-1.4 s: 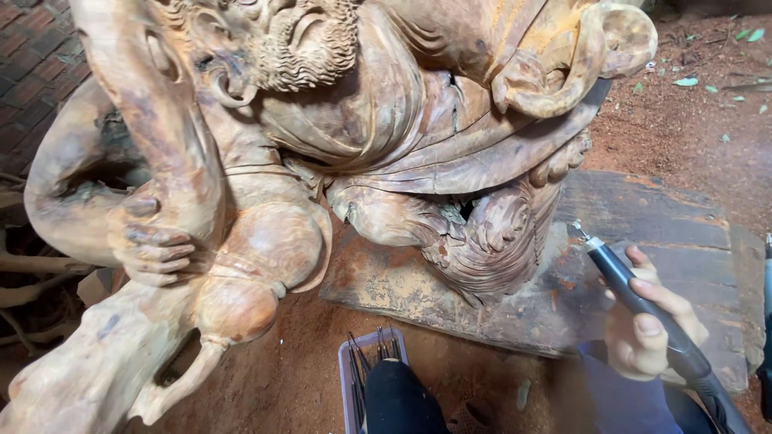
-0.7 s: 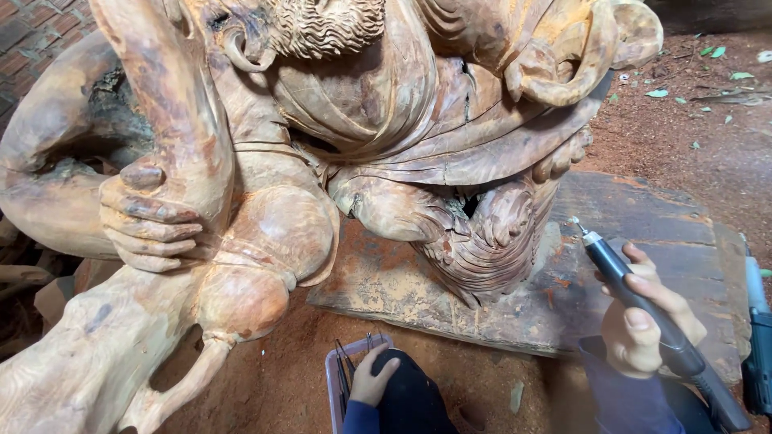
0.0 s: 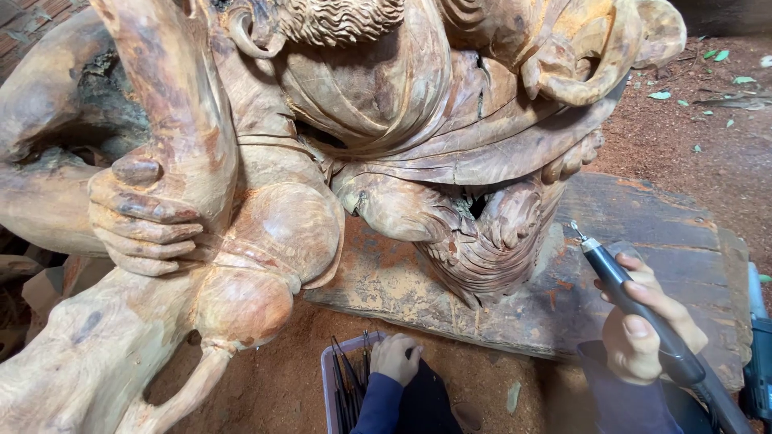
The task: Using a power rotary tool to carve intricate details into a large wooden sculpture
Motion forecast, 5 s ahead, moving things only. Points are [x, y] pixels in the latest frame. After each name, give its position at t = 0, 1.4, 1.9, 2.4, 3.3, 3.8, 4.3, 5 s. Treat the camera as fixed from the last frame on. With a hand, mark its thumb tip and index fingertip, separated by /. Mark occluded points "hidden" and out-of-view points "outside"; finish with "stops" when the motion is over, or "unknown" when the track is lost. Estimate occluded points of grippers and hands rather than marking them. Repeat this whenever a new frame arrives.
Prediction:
black corded rotary carving handpiece: [642, 309] [636, 320] [631, 314] [627, 313] [504, 351] [483, 339] [482, 319] [484, 316]
right hand: [630, 322]/[632, 290] [629, 340]/[631, 308] [622, 335]/[623, 305] [619, 334]/[621, 303] [490, 371]/[494, 346] [482, 358]/[479, 327] [476, 326]/[473, 287] [479, 324]/[476, 286]

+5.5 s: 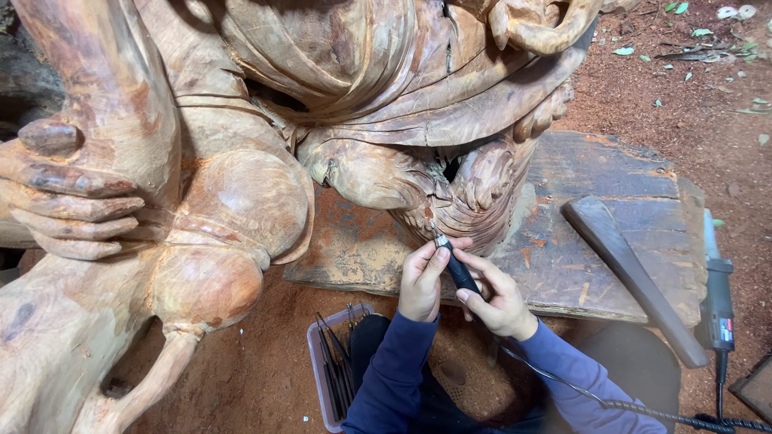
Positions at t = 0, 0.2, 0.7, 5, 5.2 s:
black corded rotary carving handpiece: [463, 282] [462, 283] [464, 281] [466, 330] [472, 329]
left hand: [446, 247]/[463, 242] [443, 248]/[461, 243] [447, 246]/[463, 240] [438, 304]/[447, 295] [451, 305]/[463, 297]
right hand: [461, 292]/[455, 256] [459, 292]/[454, 256] [462, 292]/[457, 254] [482, 346]/[470, 303] [465, 348]/[460, 303]

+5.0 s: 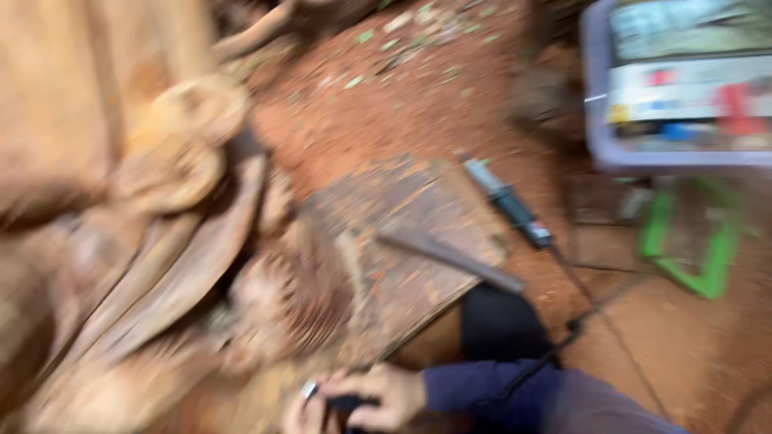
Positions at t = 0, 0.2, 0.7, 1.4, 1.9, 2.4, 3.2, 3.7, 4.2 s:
black corded rotary carving handpiece: [346, 405] [346, 404] [296, 410] [290, 403] [290, 401] [282, 408] [280, 409] [287, 401] [289, 399]
left hand: [317, 398]/[323, 379] [311, 401]/[326, 378] [271, 395]/[291, 371] [263, 384]/[282, 363] [262, 381]/[280, 361] [254, 390]/[272, 367] [252, 388]/[274, 370] [260, 380]/[278, 355] [261, 377]/[279, 354]
right hand: [352, 419]/[322, 389] [350, 426]/[320, 391] [294, 428]/[266, 386] [291, 416]/[266, 373] [294, 413]/[273, 370] [289, 416]/[269, 370] [286, 420]/[267, 373] [292, 416]/[276, 364] [292, 416]/[277, 363]

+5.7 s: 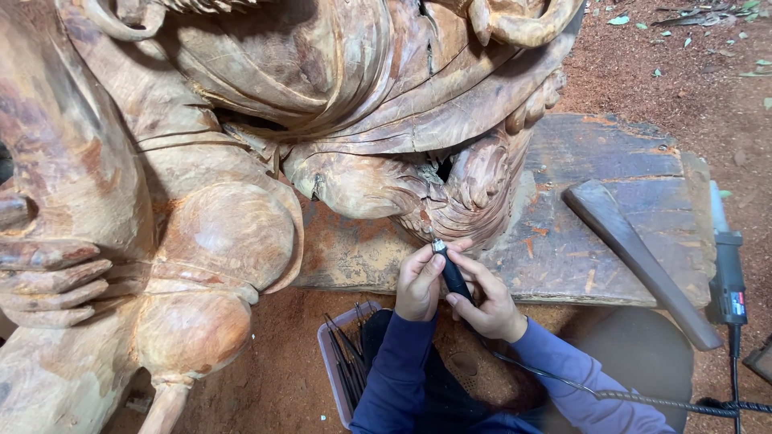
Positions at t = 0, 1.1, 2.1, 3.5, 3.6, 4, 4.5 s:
black corded rotary carving handpiece: [456, 281] [459, 285] [493, 325] [486, 290] [488, 286] [488, 275] [492, 274]
left hand: [442, 253]/[459, 245] [441, 257]/[459, 250] [475, 295]/[484, 289] [472, 253]/[494, 252] [476, 251]/[497, 246] [476, 240]/[496, 238] [479, 235]/[501, 239]
right hand: [450, 295]/[449, 253] [450, 295]/[448, 258] [477, 337]/[493, 280] [472, 299]/[481, 248] [474, 295]/[481, 244] [476, 286]/[478, 233] [478, 283]/[482, 231]

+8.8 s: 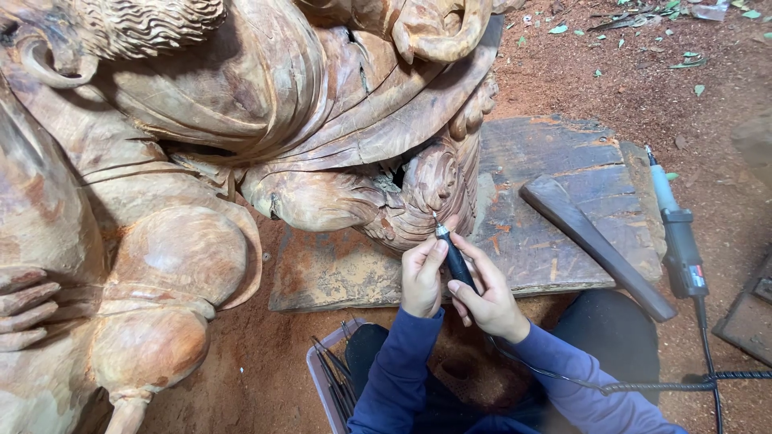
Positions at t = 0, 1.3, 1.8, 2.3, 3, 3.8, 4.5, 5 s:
black corded rotary carving handpiece: [460, 271] [511, 311] [504, 307] [460, 158] [431, 148] [429, 153] [448, 173] [488, 155]
left hand: [446, 238]/[463, 238] [500, 294]/[508, 287] [494, 280]/[504, 278] [446, 140]/[454, 139] [424, 127]/[429, 112] [424, 140]/[429, 128] [434, 140]/[446, 114] [447, 101]/[474, 80]
right hand: [451, 284]/[450, 234] [502, 324]/[503, 275] [499, 318]/[499, 269] [449, 174]/[458, 122] [427, 165]/[441, 106] [409, 183]/[412, 124] [437, 203]/[427, 144] [505, 168]/[463, 115]

